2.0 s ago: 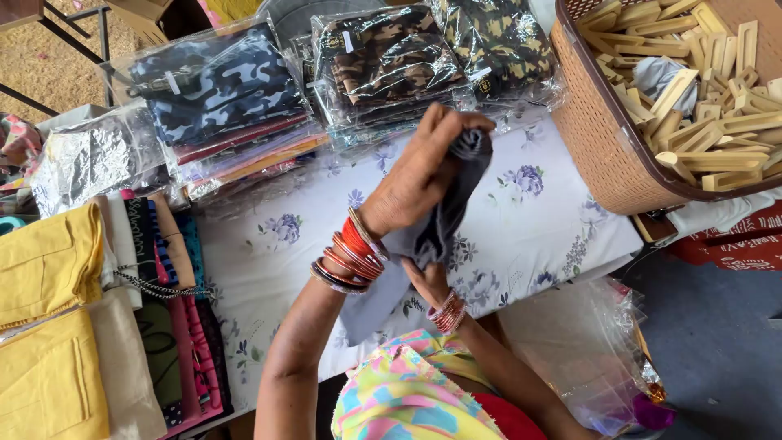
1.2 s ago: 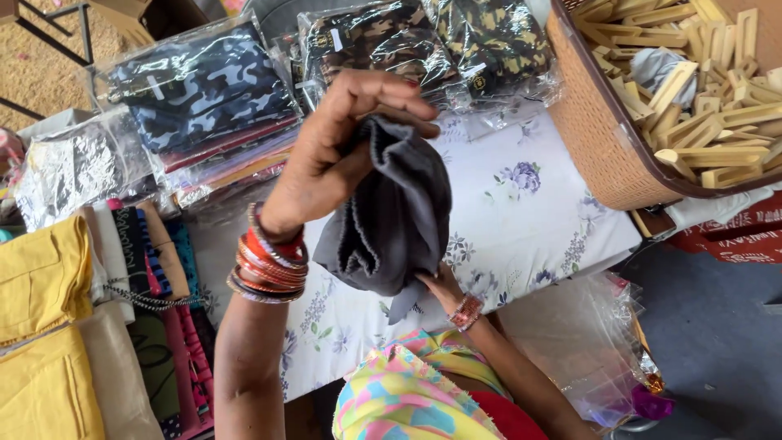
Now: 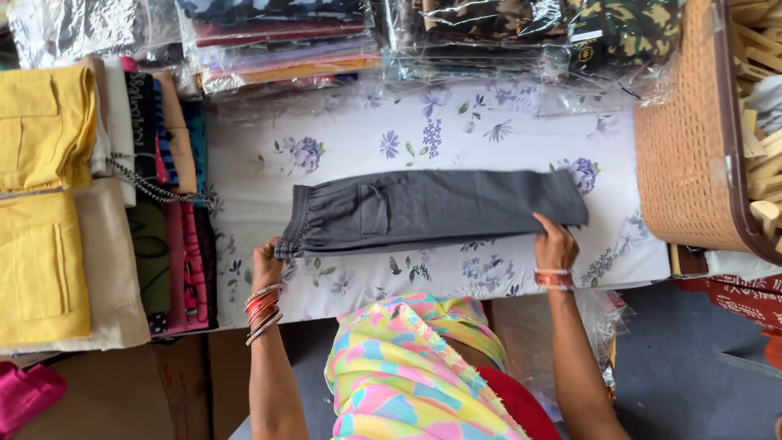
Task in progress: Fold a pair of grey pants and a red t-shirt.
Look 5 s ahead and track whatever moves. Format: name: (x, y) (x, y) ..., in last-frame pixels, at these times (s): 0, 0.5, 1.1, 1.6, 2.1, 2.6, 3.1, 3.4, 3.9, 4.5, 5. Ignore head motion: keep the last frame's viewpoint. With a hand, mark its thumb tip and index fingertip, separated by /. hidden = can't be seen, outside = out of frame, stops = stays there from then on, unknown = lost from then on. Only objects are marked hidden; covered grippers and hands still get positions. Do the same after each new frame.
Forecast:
grey cargo pants: (430, 208) (432, 230) (406, 227) (398, 230) (395, 241) (400, 247) (398, 243) (398, 244) (397, 245) (399, 243) (406, 246)
left hand: (284, 252)/(291, 248) (283, 259)/(289, 242) (378, 265)/(374, 253) (330, 258)/(287, 263) (314, 274)/(291, 267) (378, 221)/(381, 201) (373, 230)/(369, 218) (373, 233)/(365, 225) (319, 208)/(319, 200) (319, 198)/(319, 188) (399, 258)/(397, 226)
right hand: (545, 232)/(537, 213) (542, 254)/(539, 240) (442, 200)/(443, 177) (549, 238)/(573, 231) (566, 247)/(577, 243) (443, 260)/(446, 231) (529, 218)/(554, 195) (528, 218)/(554, 195) (527, 217)/(552, 194) (527, 218)/(553, 195) (424, 273)/(419, 244)

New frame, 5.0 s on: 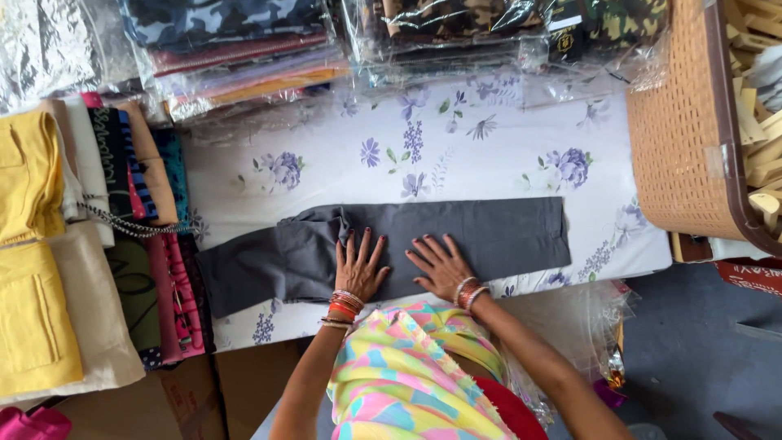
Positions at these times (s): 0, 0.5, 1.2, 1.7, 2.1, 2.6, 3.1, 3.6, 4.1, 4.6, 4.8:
grey cargo pants: (391, 249) (391, 249) (391, 249) (391, 249) (391, 249) (391, 249) (391, 249) (398, 239) (428, 243) (425, 246) (417, 239)
left hand: (388, 267)/(382, 236) (397, 235)/(390, 207) (405, 244)/(397, 215) (389, 241)/(372, 212) (399, 244)/(388, 213) (384, 309)/(389, 280) (375, 301)/(372, 277) (251, 278)/(234, 298) (411, 281)/(416, 266) (299, 295)/(282, 286) (296, 292)/(279, 285)
right hand: (416, 280)/(409, 251) (428, 240)/(430, 209) (418, 245)/(426, 211) (543, 213)/(570, 186) (497, 217)/(528, 194) (533, 225)/(563, 203) (535, 227)/(564, 205) (492, 244)/(513, 220) (507, 227)/(490, 218) (592, 239)/(551, 216) (549, 224)/(557, 206)

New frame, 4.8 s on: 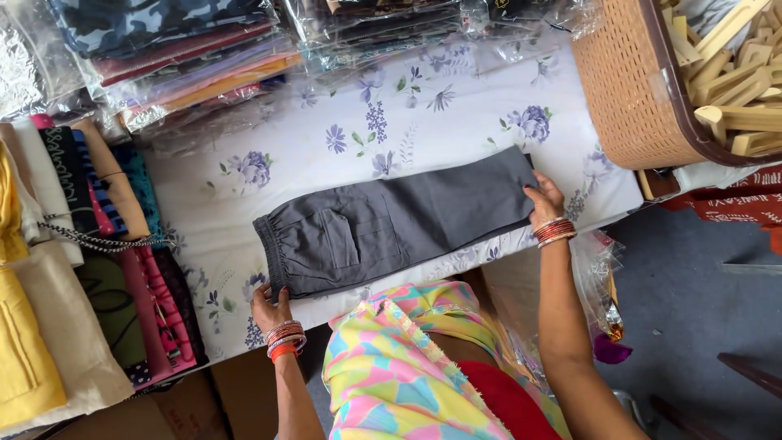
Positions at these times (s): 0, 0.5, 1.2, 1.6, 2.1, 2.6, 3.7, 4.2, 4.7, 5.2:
left hand: (285, 291)/(268, 286) (286, 294)/(269, 285) (284, 299)/(267, 288) (311, 260)/(301, 241) (370, 247)/(354, 211) (375, 236)/(365, 207) (354, 227)/(338, 201) (314, 267)/(295, 245) (315, 268)/(295, 247) (348, 296)/(334, 266)
right hand: (521, 188)/(527, 171) (524, 201)/(549, 173) (532, 212)/(546, 181) (465, 208)/(475, 181) (483, 194)/(496, 166) (396, 235)/(395, 199) (459, 176)/(484, 148) (346, 232)/(349, 198) (352, 221)/(363, 187) (462, 226)/(471, 194)

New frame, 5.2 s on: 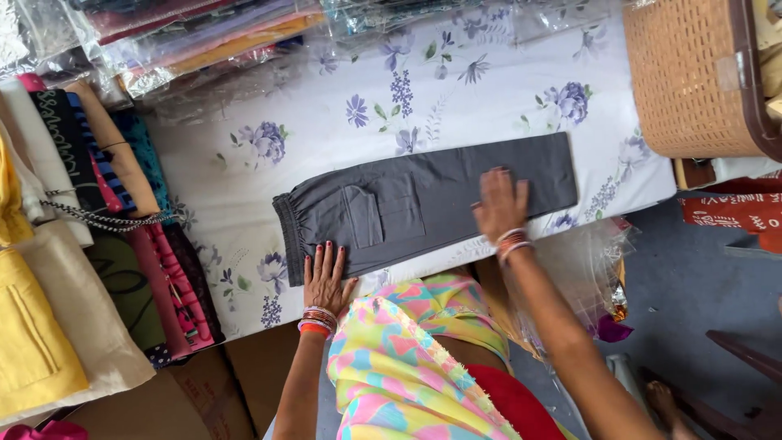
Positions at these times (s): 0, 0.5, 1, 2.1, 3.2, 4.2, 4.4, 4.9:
grey cargo pants: (425, 202) (434, 196) (451, 183) (419, 187) (413, 190) stops
left hand: (356, 277)/(341, 246) (320, 267)/(320, 257) (281, 237)/(285, 225) (299, 245)/(267, 247) (364, 220)/(341, 194) (314, 181)/(299, 157) (313, 180)/(299, 157) (389, 232)/(379, 201)
right hand: (476, 206)/(487, 173) (513, 200)/(548, 163) (574, 197)/(573, 178) (543, 169)/(567, 140) (456, 180)/(457, 148) (481, 131)/(499, 96) (512, 119)/(537, 89) (396, 228)/(388, 193)

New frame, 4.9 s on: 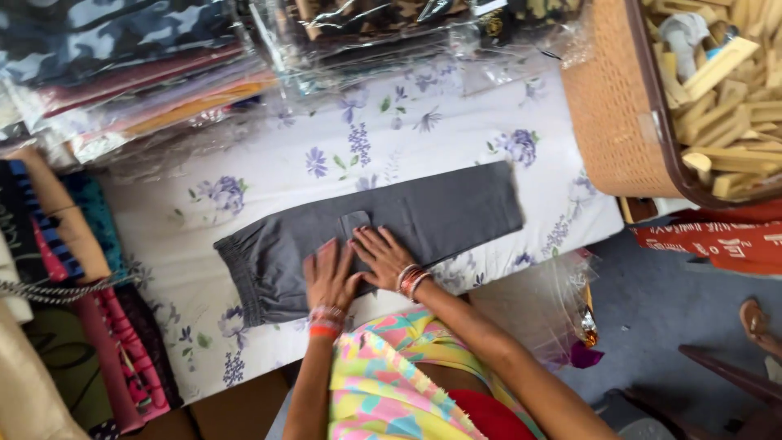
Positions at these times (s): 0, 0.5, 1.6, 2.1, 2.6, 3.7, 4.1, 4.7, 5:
grey cargo pants: (376, 232) (376, 232) (376, 232) (375, 230) (373, 225) (378, 252) (370, 223) stops
left hand: (359, 274)/(347, 244) (300, 295)/(278, 274) (301, 218)/(268, 196) (295, 316)/(283, 299) (280, 307)/(283, 294) (226, 282)/(227, 271) (241, 216)/(231, 201) (308, 263)/(270, 250) (306, 260)/(268, 246)
right hand: (365, 270)/(356, 236) (495, 198)/(519, 174) (490, 161)/(515, 132) (506, 214)/(532, 194) (411, 265)/(414, 228) (520, 180)/(524, 174) (507, 154)/(514, 147) (484, 171)/(504, 142) (496, 161)/(525, 137)

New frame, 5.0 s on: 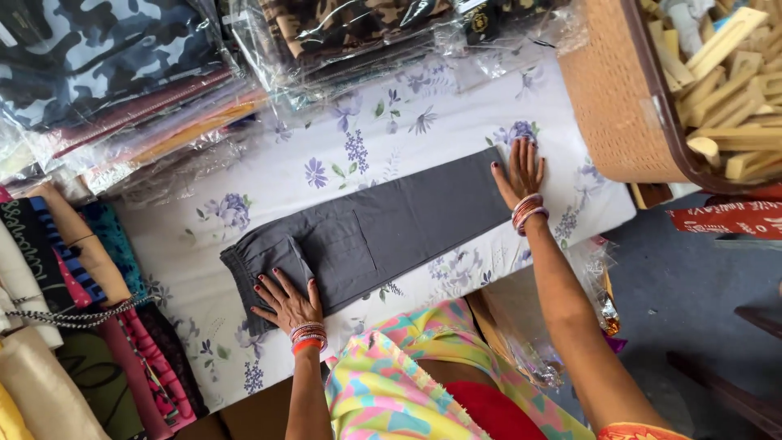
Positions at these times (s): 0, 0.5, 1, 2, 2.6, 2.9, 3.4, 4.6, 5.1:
grey cargo pants: (369, 238) (372, 232) (370, 235) (373, 238) (361, 244) (349, 247) (356, 250) (353, 256) (351, 261)
left hand: (311, 280)/(274, 269) (306, 280)/(275, 270) (330, 296)/(307, 278) (337, 302)/(323, 287) (371, 310)/(369, 303) (360, 303)/(358, 297) (353, 253)/(349, 242) (295, 270)/(285, 251) (304, 269)/(289, 254)
right hand: (494, 165)/(522, 138) (512, 206)/(521, 204) (508, 203)/(519, 204) (508, 205)/(518, 205) (323, 276)/(322, 242) (399, 242)/(398, 206) (462, 180)/(481, 147) (359, 243)/(351, 211) (367, 206)/(363, 173)

